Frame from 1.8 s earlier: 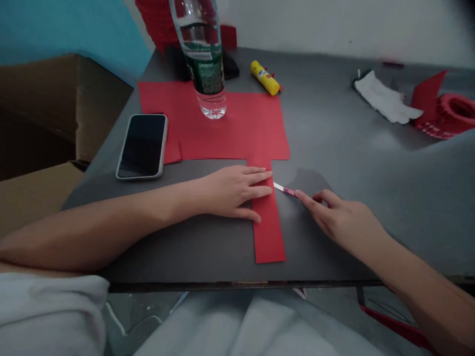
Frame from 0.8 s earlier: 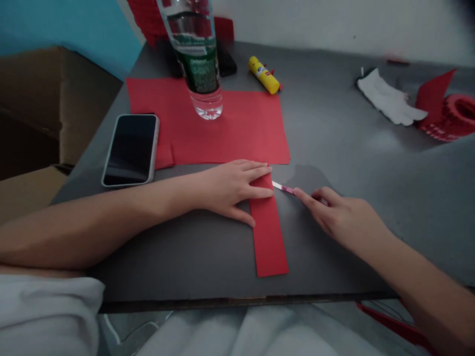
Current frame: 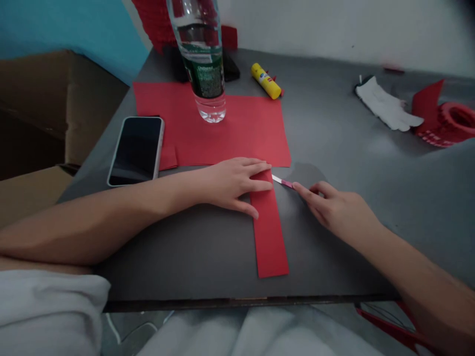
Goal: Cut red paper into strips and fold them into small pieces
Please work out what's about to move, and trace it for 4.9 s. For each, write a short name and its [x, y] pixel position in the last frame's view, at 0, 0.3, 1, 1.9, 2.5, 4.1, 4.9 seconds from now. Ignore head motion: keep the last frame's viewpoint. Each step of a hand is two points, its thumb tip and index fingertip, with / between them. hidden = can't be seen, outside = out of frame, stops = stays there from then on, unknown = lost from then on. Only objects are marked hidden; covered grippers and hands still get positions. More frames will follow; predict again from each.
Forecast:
bunch of red paper strips: [267, 218] [267, 217] [267, 217] [266, 216] [275, 215] [230, 147] [228, 158]
pink craft knife: [292, 185] [289, 180] [289, 176] [287, 170] [300, 170] [310, 171] [310, 171]
left hand: [254, 217]/[272, 188] [254, 217]/[273, 188] [252, 219]/[271, 189] [254, 218]/[271, 189] [265, 210]/[266, 178] unknown
right hand: [311, 200]/[294, 185] [306, 194]/[289, 179] [308, 189]/[291, 176] [304, 186]/[292, 171] [299, 187]/[298, 167] [217, 161]/[222, 165] [214, 170]/[220, 168]

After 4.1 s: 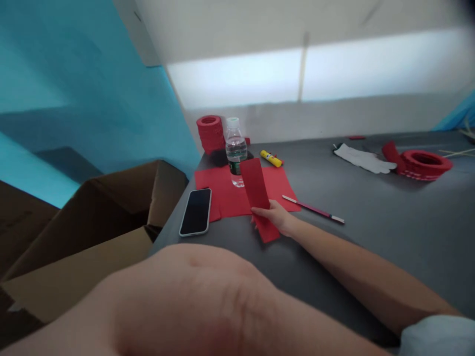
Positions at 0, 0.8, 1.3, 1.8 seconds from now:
bunch of red paper strips: [258, 200] [258, 206] [269, 181] [270, 183]
right hand: [252, 209]/[254, 212] [252, 214]/[254, 213] [260, 194]/[260, 195] [285, 176]/[286, 179]

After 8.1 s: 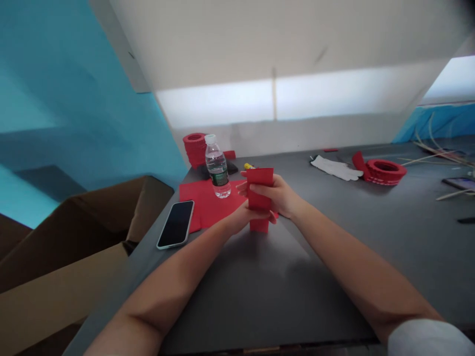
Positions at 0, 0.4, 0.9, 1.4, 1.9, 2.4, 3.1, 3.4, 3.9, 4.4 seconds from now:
bunch of red paper strips: [260, 199] [261, 201] [261, 203] [261, 202] [263, 200] [263, 201] [261, 200] [263, 202] [257, 196] [247, 206]
left hand: [272, 216]/[276, 215] [275, 218]/[275, 217] [271, 212]/[277, 205] [272, 215]/[272, 217] [278, 221]/[277, 218] [279, 222]/[276, 220] [277, 220]/[275, 222] [277, 216]/[276, 219] [267, 191]/[271, 208] [236, 172]/[259, 187]
right hand: [252, 185]/[243, 175] [252, 185]/[244, 182] [251, 187]/[244, 184] [250, 191]/[238, 188] [252, 185]/[247, 191] [250, 184]/[245, 189] [248, 184]/[245, 191] [250, 188]/[245, 191] [265, 168]/[263, 169] [249, 191]/[249, 198]

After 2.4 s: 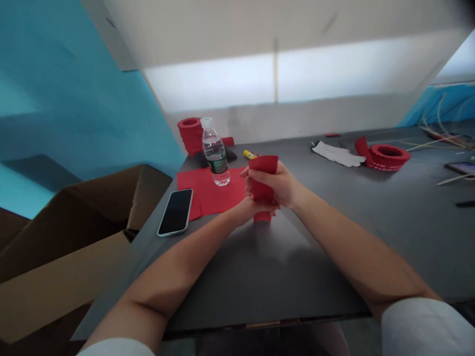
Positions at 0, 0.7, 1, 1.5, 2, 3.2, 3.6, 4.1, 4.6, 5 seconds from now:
bunch of red paper strips: [263, 188] [261, 187] [263, 189] [257, 183] [247, 194] [247, 208] [248, 210] [247, 211] [251, 180] [251, 178]
left hand: [280, 209]/[276, 207] [277, 207]/[276, 209] [278, 202]/[276, 206] [267, 177]/[272, 195] [235, 158]/[259, 174] [262, 198]/[265, 194] [263, 205]/[268, 201] [262, 205]/[269, 199] [250, 183]/[254, 180] [248, 185]/[250, 177]
right hand: [250, 170]/[244, 175] [248, 170]/[244, 177] [249, 174]/[244, 177] [266, 153]/[263, 154] [248, 178]/[248, 185] [253, 187]/[258, 189] [258, 188]/[263, 196] [257, 189]/[262, 195] [260, 172]/[259, 172] [260, 173]/[259, 172]

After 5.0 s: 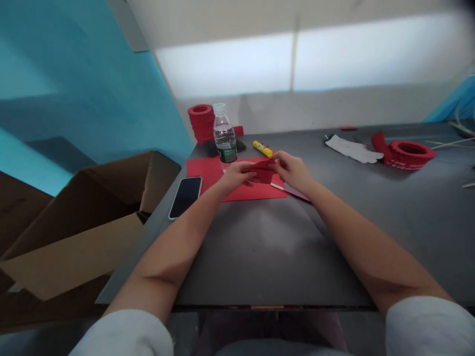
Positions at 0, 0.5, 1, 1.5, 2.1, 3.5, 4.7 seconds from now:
bunch of red paper strips: [261, 169] [249, 190] [252, 195] stops
left hand: [258, 175]/[260, 167] [244, 191]/[241, 182] [249, 197]/[250, 188] [248, 201]/[254, 188] [246, 197]/[251, 186] [249, 199]/[249, 197] [252, 200]/[250, 197]
right hand: [271, 164]/[269, 163] [256, 188]/[258, 186] [260, 190]/[255, 186] [263, 193]/[258, 191] [263, 192]/[259, 188] [261, 197]/[261, 197] [260, 195]/[262, 201]

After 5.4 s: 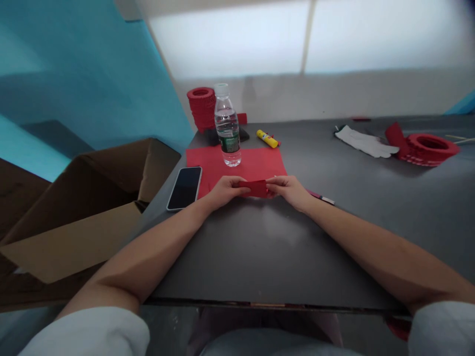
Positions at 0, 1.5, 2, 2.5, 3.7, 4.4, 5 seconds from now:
left hand: [252, 191]/[250, 187] [258, 195]/[260, 185] [256, 192]/[256, 186] [257, 195]/[257, 186] [253, 190]/[252, 187] [254, 189]/[260, 185] [254, 185]/[255, 181]
right hand: [265, 187]/[262, 185] [264, 194]/[261, 194] [263, 192]/[258, 191] [265, 192]/[260, 195] [266, 188]/[261, 187] [263, 193]/[258, 185] [261, 191]/[260, 193]

